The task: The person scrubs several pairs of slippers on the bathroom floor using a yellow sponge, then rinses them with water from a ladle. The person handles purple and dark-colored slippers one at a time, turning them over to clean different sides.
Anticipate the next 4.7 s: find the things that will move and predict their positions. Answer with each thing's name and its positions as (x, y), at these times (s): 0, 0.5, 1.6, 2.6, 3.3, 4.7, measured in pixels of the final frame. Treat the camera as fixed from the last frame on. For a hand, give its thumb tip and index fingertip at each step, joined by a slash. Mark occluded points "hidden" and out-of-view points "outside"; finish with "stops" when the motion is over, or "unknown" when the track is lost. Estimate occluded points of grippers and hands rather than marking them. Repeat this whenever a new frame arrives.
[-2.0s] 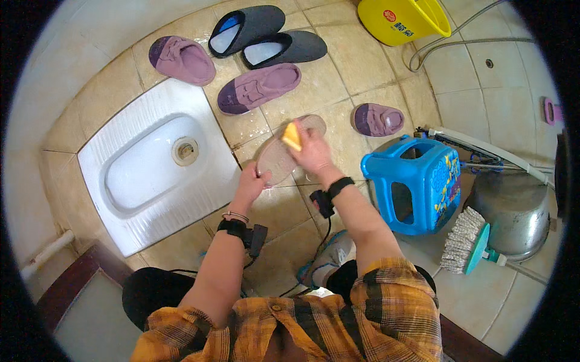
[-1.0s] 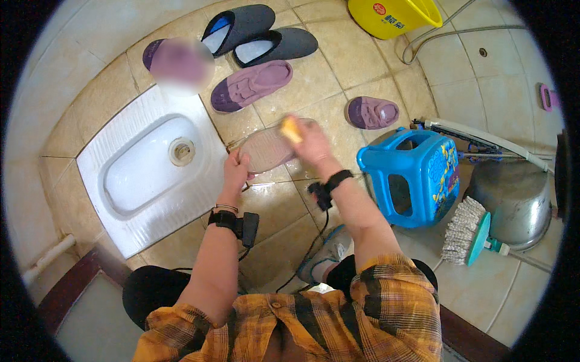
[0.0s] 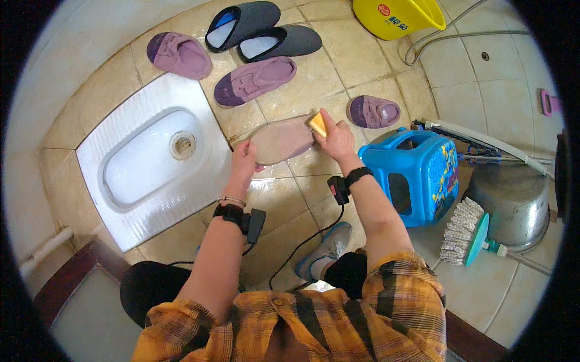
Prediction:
yellow scrub brush: (318, 125) (318, 124) (327, 119) (345, 114) (305, 110) (316, 116)
left hand: (251, 144)/(253, 144) (256, 143)/(263, 147) (263, 151)/(260, 147) (259, 150)/(253, 140) (268, 147)/(259, 135) (249, 144)/(253, 144)
right hand: (315, 132)/(322, 108) (314, 133)/(324, 108) (312, 125)/(329, 105) (331, 114)/(351, 99) (298, 119)/(310, 95) (309, 124)/(325, 104)

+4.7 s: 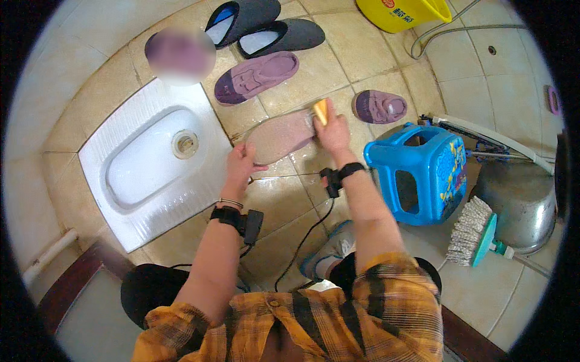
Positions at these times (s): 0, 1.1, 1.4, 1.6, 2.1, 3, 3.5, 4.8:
yellow scrub brush: (321, 112) (334, 111) (318, 112) (308, 115) (282, 135) (300, 126) (304, 122) (336, 106)
right hand: (313, 120)/(329, 99) (328, 118)/(347, 99) (313, 120)/(326, 99) (303, 124)/(319, 100) (285, 143)/(288, 115) (301, 137)/(308, 110) (293, 132)/(312, 105) (330, 111)/(344, 96)

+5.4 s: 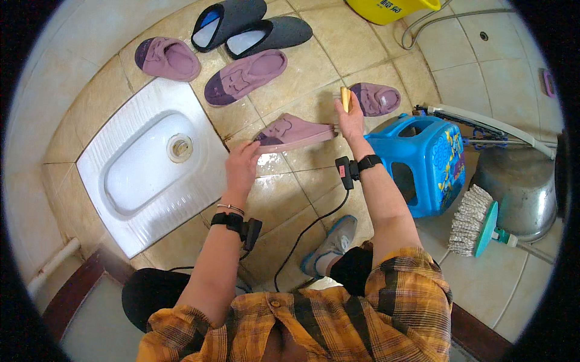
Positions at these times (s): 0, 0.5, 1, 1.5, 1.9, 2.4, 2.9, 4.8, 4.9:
yellow scrub brush: (345, 100) (342, 121) (348, 124) (344, 120) (320, 121) (330, 117) (302, 142) (350, 107) (346, 111)
purple slipper with dark toe: (294, 134) (293, 150) (297, 149) (296, 148) (295, 146) (297, 145) (296, 146) (302, 78) (302, 78)
purple slipper with dark toe: (376, 99) (376, 99) (376, 99) (376, 99) (376, 99) (376, 99) (376, 99) (367, 105) (363, 109)
left hand: (257, 154)/(257, 142) (277, 178)/(262, 157) (277, 175)/(266, 151) (279, 176)/(267, 152) (278, 176)/(268, 151) (280, 175)/(267, 152) (279, 175)/(265, 153) (277, 158)/(275, 146) (279, 159)/(276, 145)
right hand: (336, 101)/(351, 93) (331, 118)/(347, 109) (349, 136)/(352, 108) (343, 133)/(351, 107) (322, 134)/(324, 107) (328, 128)/(338, 103) (307, 151)/(307, 123) (346, 112)/(356, 113) (340, 120)/(351, 117)

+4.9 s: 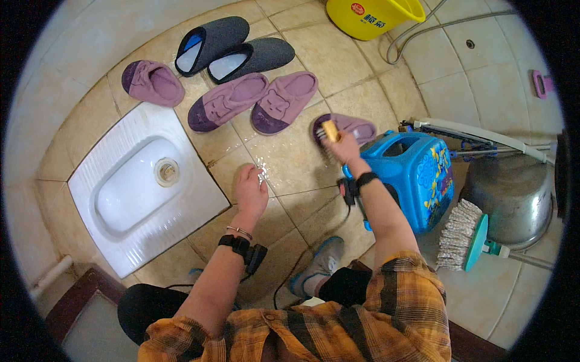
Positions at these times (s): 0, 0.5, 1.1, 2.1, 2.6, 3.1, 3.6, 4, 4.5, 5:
yellow scrub brush: (330, 132) (262, 172) (266, 156) (249, 155) (269, 151) (263, 142) (267, 141) (270, 165) (304, 146) (298, 136)
purple slipper with dark toe: (346, 130) (265, 164) (263, 162) (267, 159) stops
left hand: (263, 183)/(260, 170) (252, 192)/(233, 157) (252, 189)/(242, 166) stops
right hand: (324, 142)/(335, 138) (256, 185)/(264, 159) (270, 171)/(272, 140) (263, 160)/(261, 132) (276, 163)/(279, 136) (273, 153)/(274, 127) (273, 154)/(275, 128) (283, 170)/(281, 143) (306, 159)/(310, 133) (300, 149)/(304, 122)

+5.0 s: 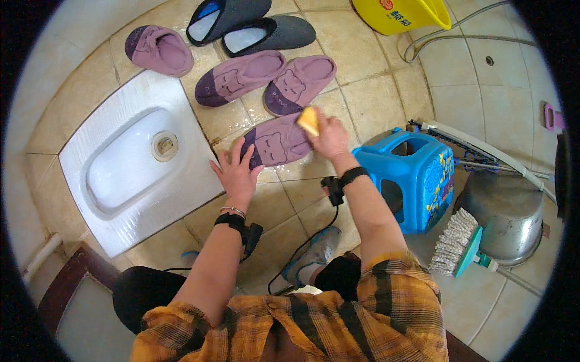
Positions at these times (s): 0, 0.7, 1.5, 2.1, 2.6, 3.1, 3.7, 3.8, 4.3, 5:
yellow scrub brush: (309, 121) (289, 130) (332, 118) (344, 119) (304, 133) (290, 176) (263, 151) (301, 129) (320, 115) (282, 136)
right hand: (309, 135)/(317, 108) (291, 146)/(298, 117) (322, 130)/(333, 106) (329, 128)/(344, 122) (300, 121)/(297, 125) (294, 181)/(288, 153) (272, 155)/(281, 125) (297, 139)/(310, 113) (319, 127)/(331, 102) (295, 139)/(304, 111)

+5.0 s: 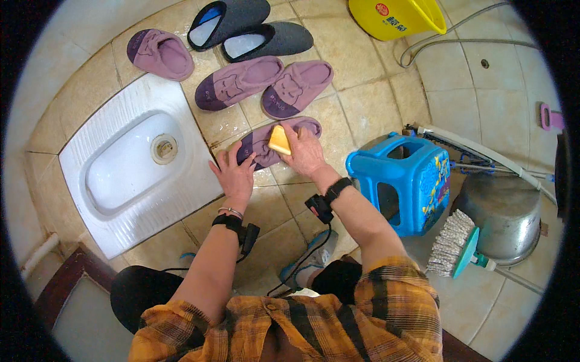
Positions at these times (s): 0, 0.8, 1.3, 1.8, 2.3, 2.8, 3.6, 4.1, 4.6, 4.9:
yellow scrub brush: (280, 140) (301, 163) (258, 142) (249, 149) (310, 146) (310, 157) stops
purple slipper with dark toe: (278, 143) (252, 147) (245, 152) (262, 152) (262, 152) (257, 148) (249, 133) (245, 127) (266, 131) (254, 127)
left hand: (253, 168)/(254, 158) (225, 152)/(220, 137) (263, 178)/(232, 154) (253, 185)/(254, 160) (252, 182)/(246, 165) (223, 121)/(220, 120) (219, 128)/(255, 123) (219, 126)/(254, 121) (238, 127)/(274, 128) (231, 126)/(270, 124)
right hand: (293, 143)/(301, 115) (292, 160)/(300, 146) (260, 156)/(262, 121) (261, 151)/(259, 121) (302, 151)/(313, 125) (272, 139)/(274, 134) (267, 106)/(266, 106) (240, 135)/(241, 121) (249, 131)/(246, 111) (246, 147)/(246, 121)

